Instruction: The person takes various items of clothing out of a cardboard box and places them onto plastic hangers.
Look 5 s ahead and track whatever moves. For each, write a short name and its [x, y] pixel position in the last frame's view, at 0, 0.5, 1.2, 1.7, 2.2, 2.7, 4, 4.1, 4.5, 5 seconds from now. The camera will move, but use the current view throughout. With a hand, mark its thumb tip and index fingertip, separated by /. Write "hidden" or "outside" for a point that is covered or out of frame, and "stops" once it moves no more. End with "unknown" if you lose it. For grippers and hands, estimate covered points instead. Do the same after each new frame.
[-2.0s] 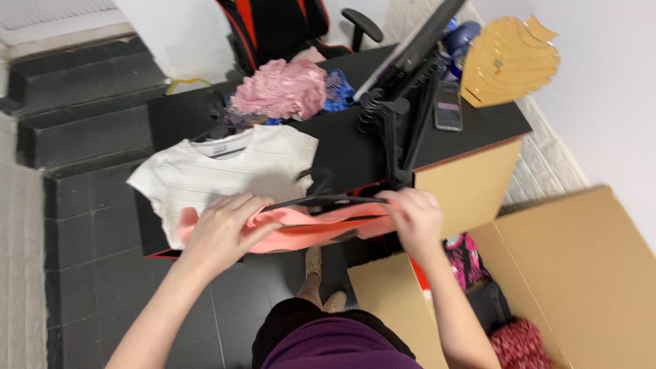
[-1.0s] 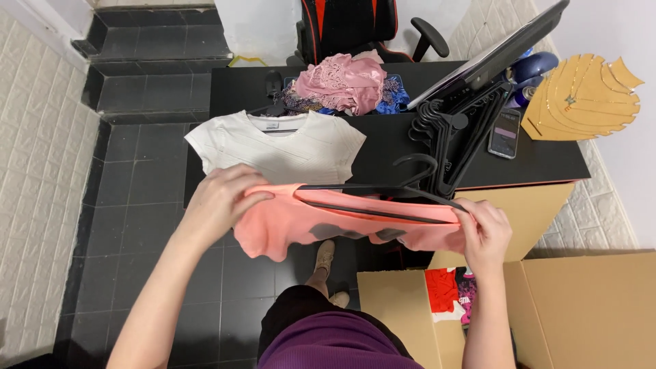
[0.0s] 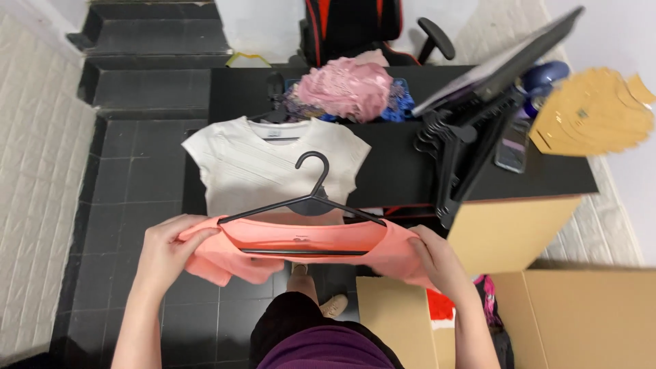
coral T-shirt with grey heart: [305, 254] [278, 186] [270, 177] stops
black plastic hanger: [310, 213] [273, 120] stops
pink satin lace camisole: [346, 88] [346, 88] [340, 75] [353, 78] [391, 107] [394, 211] [469, 294] [462, 289] [454, 295] [403, 290]
left hand: [218, 229]/[217, 227] [195, 127]/[200, 123] [230, 162]/[229, 162] [258, 161]/[264, 160] [338, 100]/[333, 89] [380, 174]/[388, 157] [396, 218]/[396, 200] [378, 192]/[381, 185] [365, 190]/[367, 198] [416, 263]/[424, 266]
right hand: [413, 238]/[402, 235] [362, 129]/[355, 132] [341, 108]/[357, 84] [372, 83]/[374, 78] [423, 115]/[426, 109] [438, 238]/[455, 213] outside outside outside/[608, 355] [425, 295]/[424, 287]

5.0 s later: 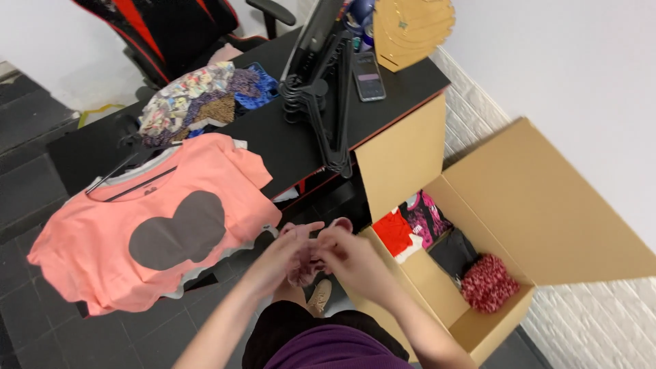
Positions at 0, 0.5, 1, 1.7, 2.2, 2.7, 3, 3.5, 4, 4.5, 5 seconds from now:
pink satin lace camisole: [308, 258] [281, 236] [260, 215] [262, 212] [237, 242] [247, 258] [256, 263] [261, 263] [275, 250] [292, 250] [319, 238]
black plastic hanger: hidden hidden [327, 96] [397, 136] [398, 187] [381, 126] [368, 183] [405, 196] [365, 204] [368, 189] [318, 198]
left hand: [304, 229]/[321, 226] [270, 240]/[272, 224] [253, 222]/[258, 213] [238, 212]/[253, 203] [222, 235]/[240, 216] [249, 240]/[258, 213] [251, 256]/[274, 237] [260, 264]/[280, 255] [287, 244]/[287, 256] [275, 232]/[281, 249] [225, 232]/[232, 242]
right hand: [323, 252]/[318, 246] [317, 168]/[316, 164] [323, 127]/[325, 124] [445, 152]/[437, 146] [474, 184]/[463, 183] [362, 226]/[362, 223] [321, 223]/[327, 218] [331, 207]/[337, 205] [298, 224]/[297, 221] [300, 238]/[304, 224] [418, 189]/[417, 187]

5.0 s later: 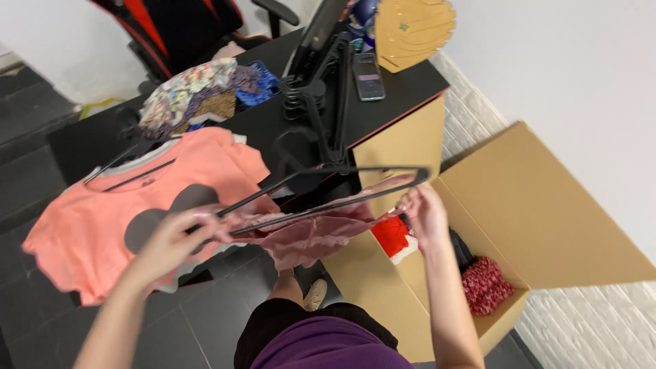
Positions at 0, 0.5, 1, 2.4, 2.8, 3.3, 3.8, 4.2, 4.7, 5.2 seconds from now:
pink satin lace camisole: [313, 232] [317, 222] [330, 223] [314, 220] [313, 217] [318, 218] [306, 222] [308, 227] [337, 219] [362, 292]
black plastic hanger: [313, 191] [315, 191] [326, 183] [334, 187] [327, 183] [331, 180] [316, 188] [319, 195] [364, 204] [398, 272]
left hand: [219, 221]/[226, 232] [217, 213]/[223, 227] [227, 198]/[231, 214] [249, 197]/[235, 196] [246, 188]/[235, 188] [258, 186]/[253, 175] [245, 200]/[246, 203] [259, 217]/[261, 213] [308, 269]/[318, 248] [277, 283]/[282, 256]
right hand: [413, 187]/[412, 185] [431, 181]/[422, 172] [429, 183]/[421, 178] [396, 182]/[406, 181] [391, 179]/[399, 183] [390, 174]/[398, 181] [374, 189]/[381, 175] [352, 192]/[369, 162] [350, 201]/[354, 202] [403, 261]/[401, 254]

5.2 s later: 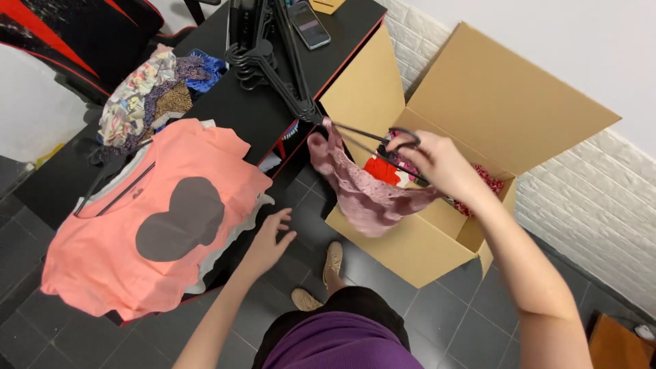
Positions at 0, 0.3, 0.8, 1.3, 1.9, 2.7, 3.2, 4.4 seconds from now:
pink satin lace camisole: [371, 197] [332, 228] [282, 240] [190, 238] [176, 208] [170, 213] [173, 211] [171, 216]
black plastic hanger: [395, 159] [367, 173] [259, 181] [74, 138] [89, 154] [104, 162] stops
cream floral print top: [135, 95] [135, 95] [135, 95] [135, 95] [135, 95] [135, 95] [135, 95] [103, 24]
left hand: [295, 235]/[291, 212] [294, 242]/[272, 210] [272, 270]/[273, 268] [213, 278]/[216, 285] [181, 284]/[183, 291] [150, 285]/[133, 275] [174, 210]/[170, 198] outside
right hand: [396, 154]/[392, 151] [373, 149]/[363, 146] [280, 135]/[271, 132] [69, 102]/[80, 95] [71, 135]/[79, 136] [151, 141]/[148, 135] [255, 164]/[252, 167] [220, 104]/[214, 84]

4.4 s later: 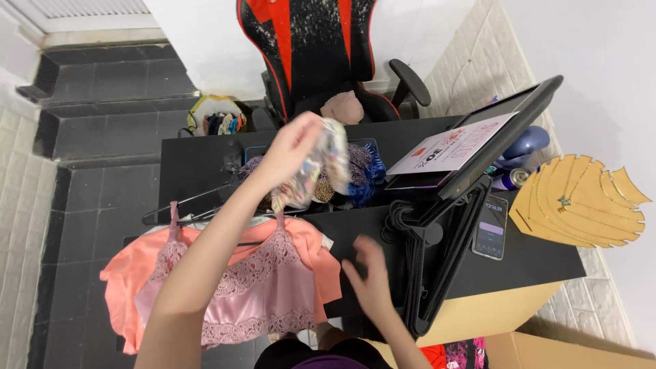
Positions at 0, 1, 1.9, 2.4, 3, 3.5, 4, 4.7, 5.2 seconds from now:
cream floral print top: [316, 164] [316, 332] outside outside outside outside outside outside outside
left hand: [319, 125]/[327, 132] [213, 294]/[232, 276] [272, 347]/[279, 331] outside/[202, 364] outside outside/[221, 368] [189, 337]/[194, 339] outside/[212, 347] outside/[264, 360]
right hand: [346, 263]/[357, 241] [414, 304]/[415, 283] outside outside outside outside outside outside [414, 309]/[421, 301]

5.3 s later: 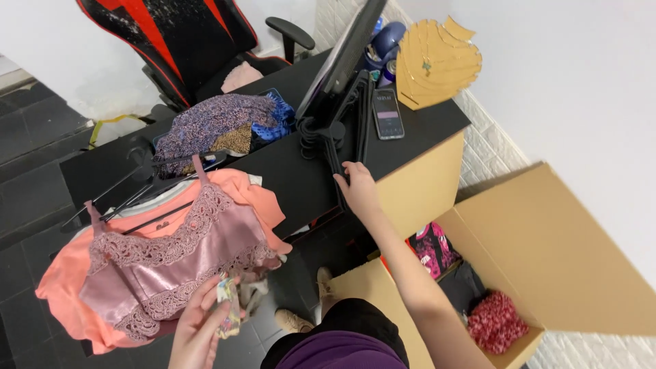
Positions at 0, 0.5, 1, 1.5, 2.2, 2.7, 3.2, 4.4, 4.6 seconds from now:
cream floral print top: [238, 300] [255, 282] [239, 261] [200, 287] [172, 331] [181, 326] [201, 297] [254, 266] [254, 270]
black plastic hanger: [346, 138] [350, 135] [421, 184] [351, 212] [281, 236] [254, 221] [224, 201] [230, 236] [243, 233]
left hand: [227, 302]/[222, 274] [229, 287]/[220, 264] [215, 244]/[203, 223] [163, 282]/[134, 255] [160, 305]/[147, 285] [161, 287]/[140, 287] [141, 300]/[111, 286] [146, 283]/[142, 273] [160, 273]/[158, 268]
right hand: [336, 176]/[343, 165] [354, 168]/[355, 161] [471, 211]/[460, 203] [416, 204]/[403, 201] [353, 199]/[339, 198] [321, 177]/[310, 180] [236, 282]/[230, 266] [347, 213]/[342, 178] [342, 222]/[334, 191]

